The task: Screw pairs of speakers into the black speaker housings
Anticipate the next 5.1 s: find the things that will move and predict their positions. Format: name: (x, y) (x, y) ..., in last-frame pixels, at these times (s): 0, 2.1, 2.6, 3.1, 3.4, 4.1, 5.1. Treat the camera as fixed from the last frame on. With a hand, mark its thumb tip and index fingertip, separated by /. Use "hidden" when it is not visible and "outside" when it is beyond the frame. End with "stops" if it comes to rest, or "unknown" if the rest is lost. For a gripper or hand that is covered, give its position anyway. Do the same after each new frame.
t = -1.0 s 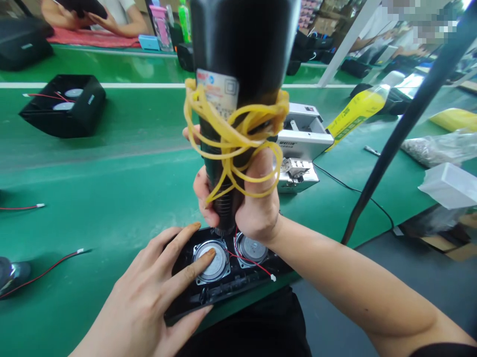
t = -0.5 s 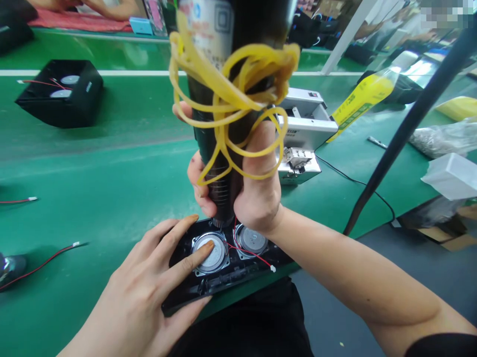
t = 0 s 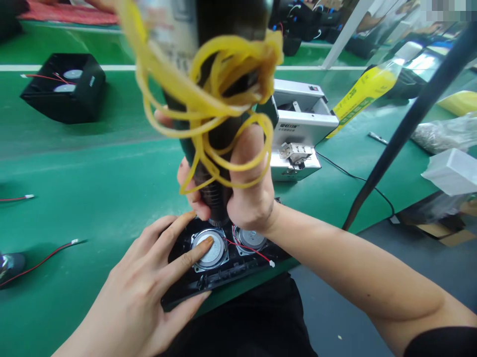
black electric screwdriver with yellow bands: (212, 84) hidden hidden hidden hidden (133, 152) (384, 45)
black housing with two speakers: (222, 258) hidden (231, 249) (224, 252) (224, 253) (229, 251) (237, 220)

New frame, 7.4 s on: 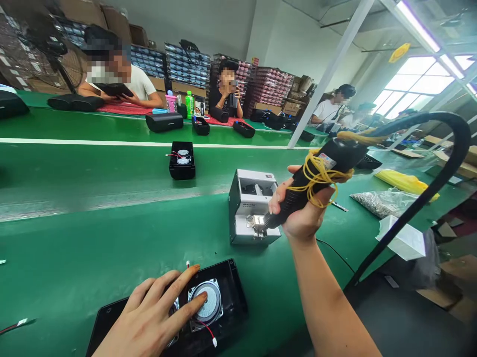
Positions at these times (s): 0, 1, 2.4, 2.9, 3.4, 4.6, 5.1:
black electric screwdriver with yellow bands: (313, 180) (279, 260) hidden hidden (275, 290) (314, 182) (339, 195)
left hand: (182, 339)/(204, 298) (180, 349)/(209, 301) (184, 348)/(209, 301) (186, 350)/(210, 300) (182, 354)/(210, 301) (160, 349)/(195, 303) (160, 348)/(197, 303)
right hand: (339, 185)/(290, 172) (289, 261)/(263, 226) unknown

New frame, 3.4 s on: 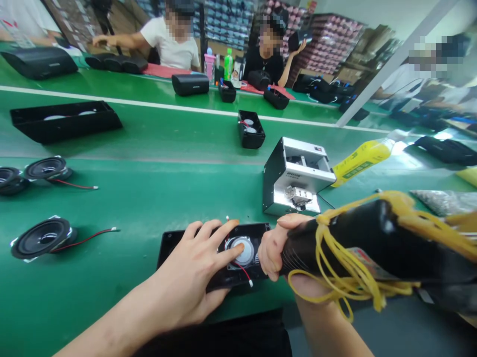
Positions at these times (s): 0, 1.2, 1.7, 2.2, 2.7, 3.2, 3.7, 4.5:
black electric screwdriver with yellow bands: (350, 243) (414, 143) (470, 155) (347, 214) (279, 231) (279, 227) (271, 254) hidden
left hand: (219, 281)/(244, 251) (203, 273)/(232, 248) (202, 272)/(234, 249) (217, 284)/(235, 252) (219, 285)/(235, 253) (221, 285)/(236, 251) (223, 285)/(235, 255) (208, 273)/(235, 250)
right hand: (314, 268)/(283, 226) outside/(363, 148) outside/(402, 139) unknown

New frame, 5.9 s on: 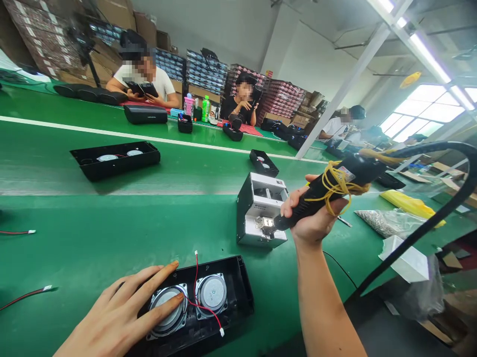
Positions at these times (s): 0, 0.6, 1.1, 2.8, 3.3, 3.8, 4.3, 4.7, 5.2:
black electric screwdriver with yellow bands: (328, 188) (347, 216) (239, 272) (232, 286) (285, 261) (336, 290) (326, 318) (311, 315) (267, 306)
left hand: (153, 335)/(180, 299) (144, 344)/(175, 299) (146, 354)/(177, 304) (152, 354)/(179, 304) (167, 320)/(184, 308) (186, 318)/(190, 327) (197, 341)/(182, 354) (194, 347)/outside outside/(183, 311)
right hand: (355, 196)/(307, 181) (414, 229)/(329, 179) (257, 286)/(203, 241) (241, 296)/(193, 261) (301, 288)/(256, 231) (423, 352)/(319, 242) (390, 304)/(326, 264) outside/(307, 260) (302, 338)/(248, 260)

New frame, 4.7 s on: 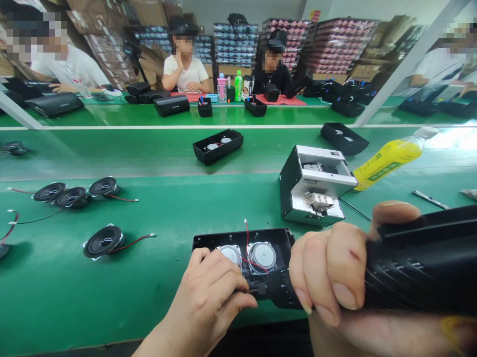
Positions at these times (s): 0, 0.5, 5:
black electric screwdriver with yellow bands: (410, 268) (346, 254) hidden
left hand: (255, 288)/(244, 296) (249, 315)/(241, 263) outside

